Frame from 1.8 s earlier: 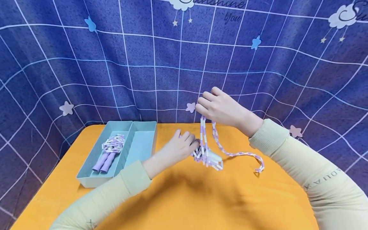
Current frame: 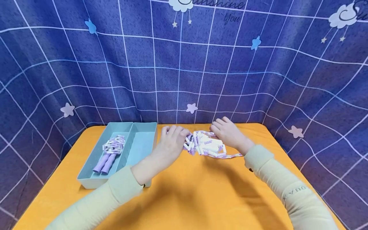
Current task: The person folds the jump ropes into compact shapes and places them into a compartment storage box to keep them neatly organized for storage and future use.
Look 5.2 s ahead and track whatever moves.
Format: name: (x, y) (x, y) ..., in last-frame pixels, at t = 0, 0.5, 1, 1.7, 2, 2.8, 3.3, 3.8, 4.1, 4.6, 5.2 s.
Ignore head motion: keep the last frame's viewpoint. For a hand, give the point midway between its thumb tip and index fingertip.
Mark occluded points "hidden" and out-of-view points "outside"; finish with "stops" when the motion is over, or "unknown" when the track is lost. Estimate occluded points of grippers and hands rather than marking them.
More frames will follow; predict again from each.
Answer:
purple and white beaded jump rope: (197, 142) (187, 128) (179, 120) (172, 121) (172, 125) (185, 137) (194, 144) (203, 154) (201, 152) (196, 148) (189, 143)
left hand: (182, 134) (170, 124) (163, 118) (156, 118) (156, 122) (170, 133) (179, 138) (187, 144) (185, 143) (179, 139) (172, 136)
right hand: (207, 131) (208, 138) (205, 148) (202, 151) (202, 148) (199, 123) (205, 105) (206, 102) (208, 107) (212, 115) (220, 121)

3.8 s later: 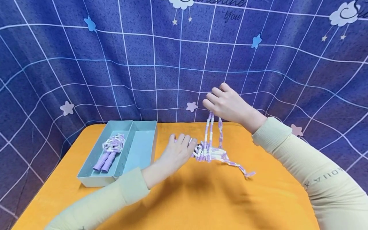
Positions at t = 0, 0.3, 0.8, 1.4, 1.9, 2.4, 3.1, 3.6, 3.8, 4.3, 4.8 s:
purple and white beaded jump rope: (204, 152) (201, 151) (196, 147) (190, 141) (185, 131) (184, 124) (175, 118) (172, 121) (174, 123) (188, 130) (199, 139)
left hand: (187, 142) (185, 141) (180, 138) (172, 134) (167, 128) (167, 124) (158, 119) (155, 121) (158, 121) (171, 127) (182, 133)
right hand: (207, 101) (209, 106) (212, 114) (220, 120) (219, 128) (211, 143) (203, 150) (203, 142) (206, 138) (206, 129) (207, 114)

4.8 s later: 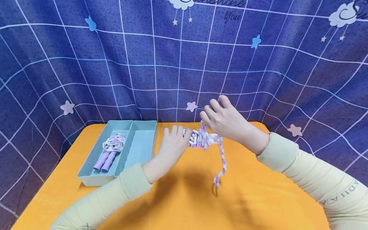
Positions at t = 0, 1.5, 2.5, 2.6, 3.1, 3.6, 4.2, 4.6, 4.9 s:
purple and white beaded jump rope: (198, 139) (198, 149) (196, 145) (197, 146) (188, 135) (173, 115) (171, 120) (177, 125) (186, 132)
left hand: (182, 133) (183, 139) (179, 135) (179, 136) (173, 134) (158, 123) (153, 121) (160, 123) (170, 128)
right hand: (207, 114) (214, 123) (211, 138) (211, 138) (213, 136) (208, 143) (202, 152) (201, 144) (201, 133)

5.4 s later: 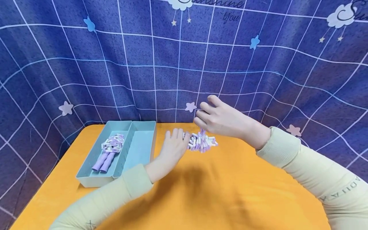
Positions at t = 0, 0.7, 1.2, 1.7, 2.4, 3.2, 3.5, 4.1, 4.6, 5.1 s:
purple and white beaded jump rope: (198, 142) (210, 168) (208, 162) (201, 149) (187, 130) (179, 123) (179, 128) (185, 135) (196, 143) (200, 147)
left hand: (181, 136) (193, 154) (191, 150) (185, 144) (174, 133) (162, 130) (161, 130) (168, 131) (178, 136) (182, 138)
right hand: (199, 117) (213, 100) (217, 106) (217, 118) (213, 134) (204, 147) (200, 147) (199, 135) (199, 135) (199, 138)

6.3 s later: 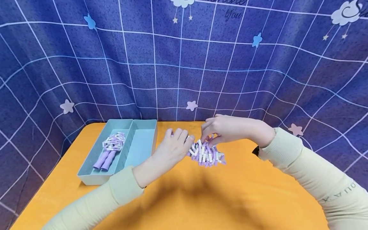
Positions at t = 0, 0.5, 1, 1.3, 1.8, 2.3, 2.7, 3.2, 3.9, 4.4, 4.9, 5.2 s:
purple and white beaded jump rope: (202, 153) (203, 154) (205, 150) (205, 150) (207, 155) (205, 153) (206, 152) (203, 149) (191, 135) (166, 120) (147, 121) (142, 127)
left hand: (184, 139) (184, 140) (187, 139) (186, 140) (188, 143) (186, 143) (186, 142) (184, 144) (173, 136) (151, 128) (136, 134) (134, 141)
right hand: (203, 147) (205, 145) (206, 136) (204, 139) (212, 143) (209, 140) (204, 137) (200, 133) (206, 120) (215, 123) (216, 136) (216, 143)

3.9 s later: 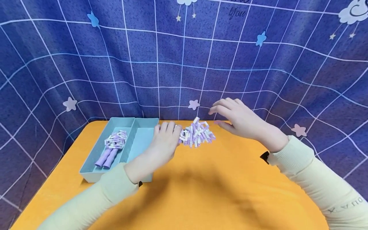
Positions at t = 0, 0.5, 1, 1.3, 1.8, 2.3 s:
purple and white beaded jump rope: (193, 134) (168, 119) (149, 120) (144, 126) (143, 135) (143, 140)
left hand: (175, 135) (153, 127) (138, 133) (135, 140) (133, 144) (134, 149)
right hand: (209, 119) (217, 123) (218, 136) (218, 142) (211, 149) (209, 150)

